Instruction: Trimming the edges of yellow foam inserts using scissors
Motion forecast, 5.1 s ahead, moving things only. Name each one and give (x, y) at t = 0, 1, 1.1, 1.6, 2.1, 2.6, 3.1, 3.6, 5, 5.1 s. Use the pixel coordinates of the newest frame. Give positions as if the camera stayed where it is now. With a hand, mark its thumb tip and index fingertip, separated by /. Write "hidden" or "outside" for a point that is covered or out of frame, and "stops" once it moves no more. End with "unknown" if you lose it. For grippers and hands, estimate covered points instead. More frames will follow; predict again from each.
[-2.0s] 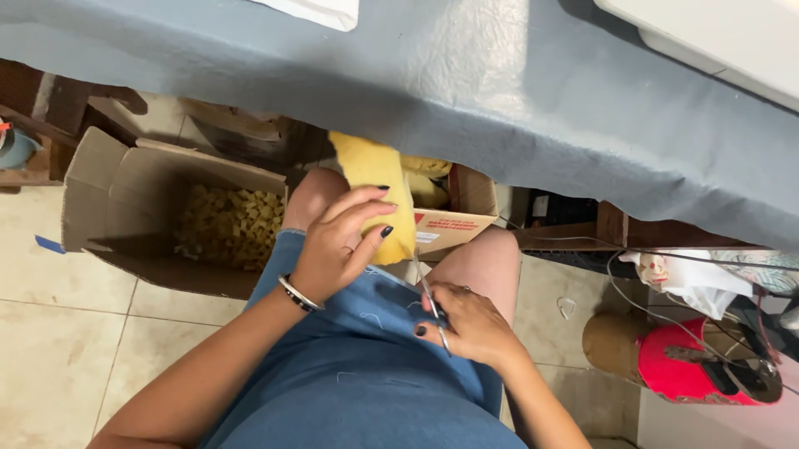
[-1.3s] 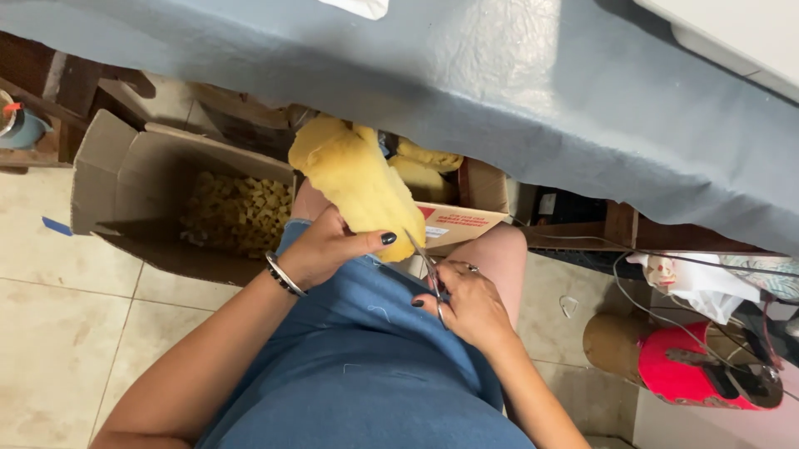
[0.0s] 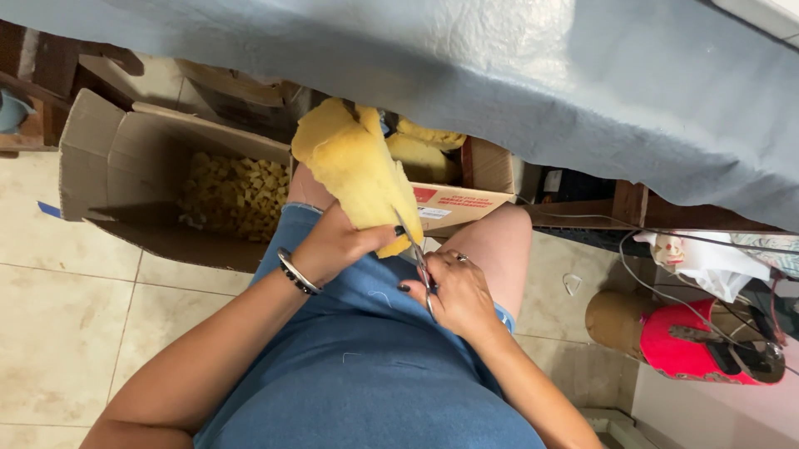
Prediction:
yellow foam piece: (360, 175) (371, 187) (373, 185) (378, 189) (384, 214) (381, 213) (386, 230) (388, 228) (389, 217) (388, 218)
metal scissors: (419, 259) (419, 260) (419, 258) (424, 260) (422, 266) (421, 272) (423, 271) (430, 264) (437, 284) (436, 287)
left hand: (397, 237)/(396, 191) (403, 249)/(406, 209) (406, 248)/(409, 206) (397, 214)/(394, 186) (394, 235)/(400, 208) (384, 222)/(372, 171) (388, 204)/(385, 179) (396, 208)/(386, 169) (408, 251)/(408, 207) (403, 251)/(404, 210)
right hand: (405, 286)/(429, 280) (405, 282)/(427, 281) (405, 281)/(427, 281) (407, 287)/(431, 280) (404, 291)/(427, 284) (407, 290)/(434, 286) (404, 299)/(430, 288) (419, 293)/(450, 276) (413, 310)/(440, 275) (410, 311)/(440, 269)

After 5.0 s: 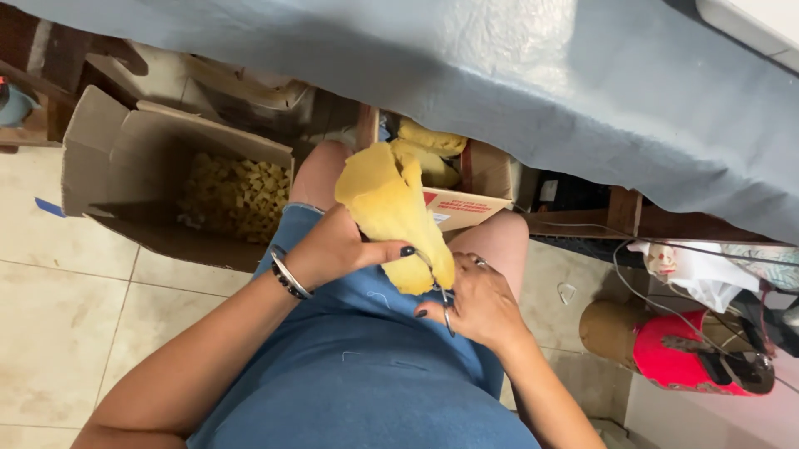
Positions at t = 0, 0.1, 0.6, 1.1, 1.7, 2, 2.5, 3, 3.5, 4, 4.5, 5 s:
yellow foam piece: (392, 216) (391, 218) (389, 221) (394, 230) (395, 236) (394, 231) (397, 242) (406, 244) (400, 245) (404, 236) (413, 235) (405, 263)
metal scissors: (437, 284) (436, 287) (429, 272) (427, 276) (420, 261) (419, 256) (436, 273) (438, 277) (433, 270) (437, 266) (447, 264) (426, 317)
left hand: (410, 250)/(411, 207) (406, 250)/(406, 210) (407, 243)/(410, 210) (402, 220)/(402, 185) (397, 247)/(388, 204) (401, 246)/(391, 203) (411, 231)/(402, 194) (404, 250)/(396, 207) (412, 241)/(412, 213) (418, 241)/(420, 212) (426, 226)/(431, 194) (423, 281)/(409, 227)
right hand: (413, 309)/(440, 276) (410, 310)/(440, 270) (417, 296)/(439, 292) (413, 294)/(440, 296) (415, 301)/(444, 286) (415, 295)/(444, 281) (417, 307)/(425, 313) (416, 312)/(445, 290) (418, 312)/(434, 315) (419, 310)/(425, 302) (439, 308)/(429, 322) (422, 322)/(455, 292)

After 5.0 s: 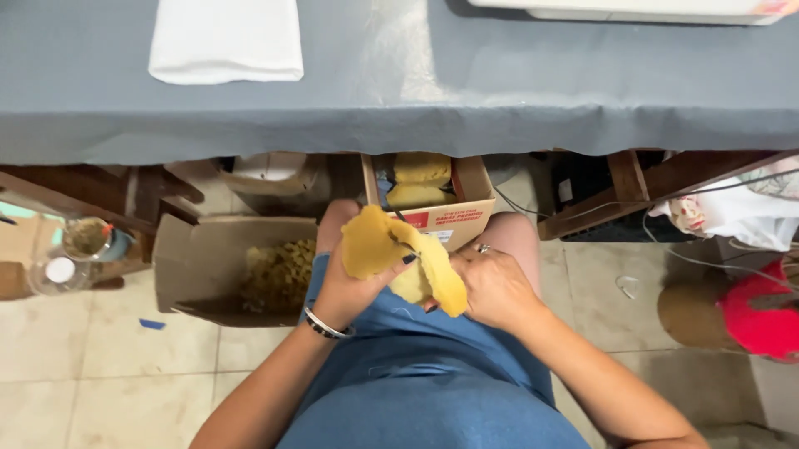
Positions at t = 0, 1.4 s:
metal scissors: (431, 299) (443, 250)
left hand: (410, 263)/(389, 226) (386, 279)/(380, 237)
right hand: (426, 301)/(452, 274) (460, 316)/(494, 268)

